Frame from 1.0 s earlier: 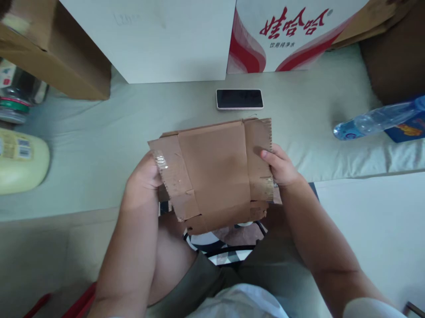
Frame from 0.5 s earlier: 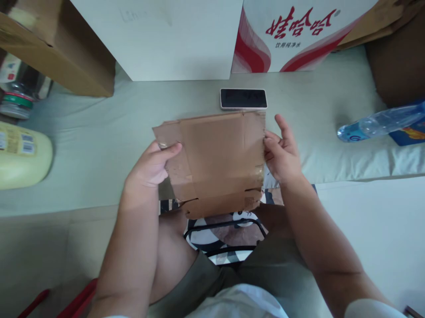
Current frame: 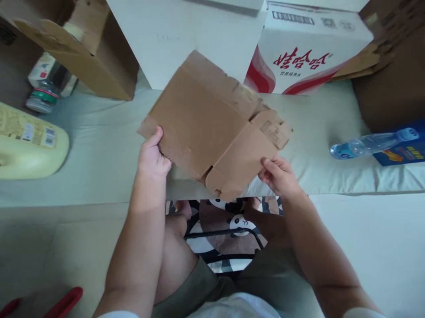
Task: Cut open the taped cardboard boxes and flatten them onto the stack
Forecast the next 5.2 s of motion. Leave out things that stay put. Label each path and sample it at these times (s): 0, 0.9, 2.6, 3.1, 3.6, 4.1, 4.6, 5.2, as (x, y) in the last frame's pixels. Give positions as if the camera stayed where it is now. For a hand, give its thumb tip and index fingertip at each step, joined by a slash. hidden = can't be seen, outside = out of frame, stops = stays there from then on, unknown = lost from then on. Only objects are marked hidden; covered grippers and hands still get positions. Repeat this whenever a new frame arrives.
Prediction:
flattened brown cardboard box: (212, 125) hidden (348, 76) (348, 76) (348, 76) (348, 76) (348, 76) hidden
small brown cardboard box with yellow tape patch: (96, 51) (96, 51) (112, 83) (201, 164) (211, 159) (210, 161) (224, 149) (218, 154)
left hand: (158, 126)/(165, 122) (171, 126)/(175, 131) (93, 139)/(95, 149) unknown

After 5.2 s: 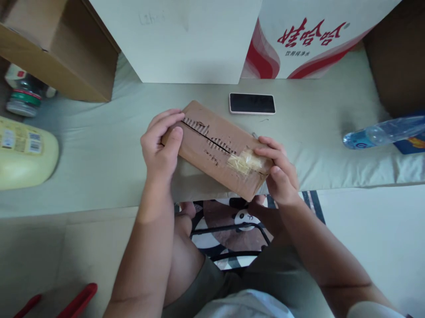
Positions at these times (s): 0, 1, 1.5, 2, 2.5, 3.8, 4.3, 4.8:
small brown cardboard box with yellow tape patch: (218, 150) (207, 109) (238, 134) (223, 167) (223, 169) (239, 184) stops
left hand: (181, 126)/(185, 116) (145, 122)/(152, 116) (206, 148)/(199, 177) (181, 133)/(183, 114) (198, 144)/(196, 124) (208, 151)/(213, 143) (210, 154)/(220, 143) (209, 147)/(216, 149)
right hand: (271, 169)/(252, 153) (258, 172)/(241, 149) (272, 169)/(263, 139) (250, 182)/(237, 168) (250, 179)/(238, 168) (240, 165)/(224, 143) (242, 165)/(223, 139) (241, 166)/(221, 144)

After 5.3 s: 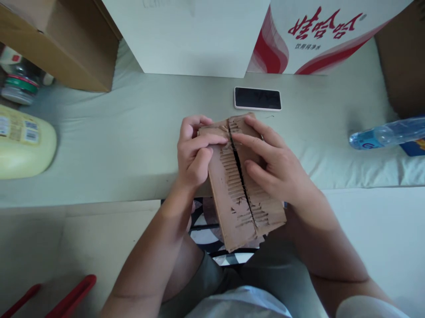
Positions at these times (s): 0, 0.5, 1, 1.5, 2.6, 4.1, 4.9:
white utility knife: hidden (269, 144) (333, 130) (309, 186) (272, 184) (268, 182) (283, 192)
left hand: (212, 144)/(223, 144) (213, 144)/(225, 141) (219, 149)/(229, 142) stops
right hand: (246, 162)/(226, 137) (270, 151)/(273, 141) (331, 134)/(341, 117) (267, 172)/(259, 148) (247, 170)/(242, 156) (246, 170)/(238, 159) (255, 179)/(245, 173)

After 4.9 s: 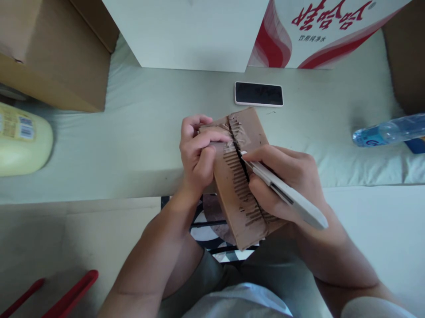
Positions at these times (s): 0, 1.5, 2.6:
small brown cardboard box with yellow tape patch: (242, 181) (234, 186) (232, 186)
white utility knife: (284, 190) (306, 183) (305, 182)
left hand: (216, 144)/(227, 143) (174, 117)/(193, 142) (163, 114)/(182, 142)
right hand: (255, 177)/(245, 171) (260, 175)/(249, 164) (259, 173)/(249, 162)

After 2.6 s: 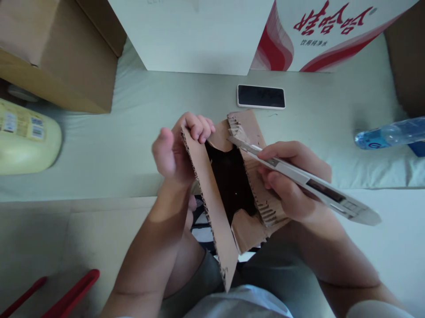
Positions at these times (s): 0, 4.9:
small brown cardboard box with yellow tape patch: (236, 185) (233, 158)
left hand: (172, 115)/(187, 143) (195, 131)/(186, 130)
right hand: (262, 173)/(252, 162) (286, 147)/(276, 154)

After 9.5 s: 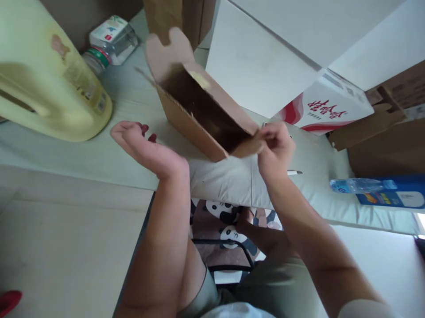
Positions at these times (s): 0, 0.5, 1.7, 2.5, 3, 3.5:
brown cardboard box with torn taped seam: (203, 108) (267, 155) (248, 139) (287, 158) (265, 171) (264, 172)
left hand: (157, 110)/(167, 122) (216, 109)/(225, 116) (212, 122)/(223, 117) (251, 160)/(238, 171) (262, 143)/(250, 128) (243, 146)/(258, 134)
right hand: (254, 135)/(261, 135) (308, 187)/(306, 189) (282, 179)/(276, 165) (300, 182)/(292, 174) (294, 190)/(285, 183) (298, 186)/(284, 180)

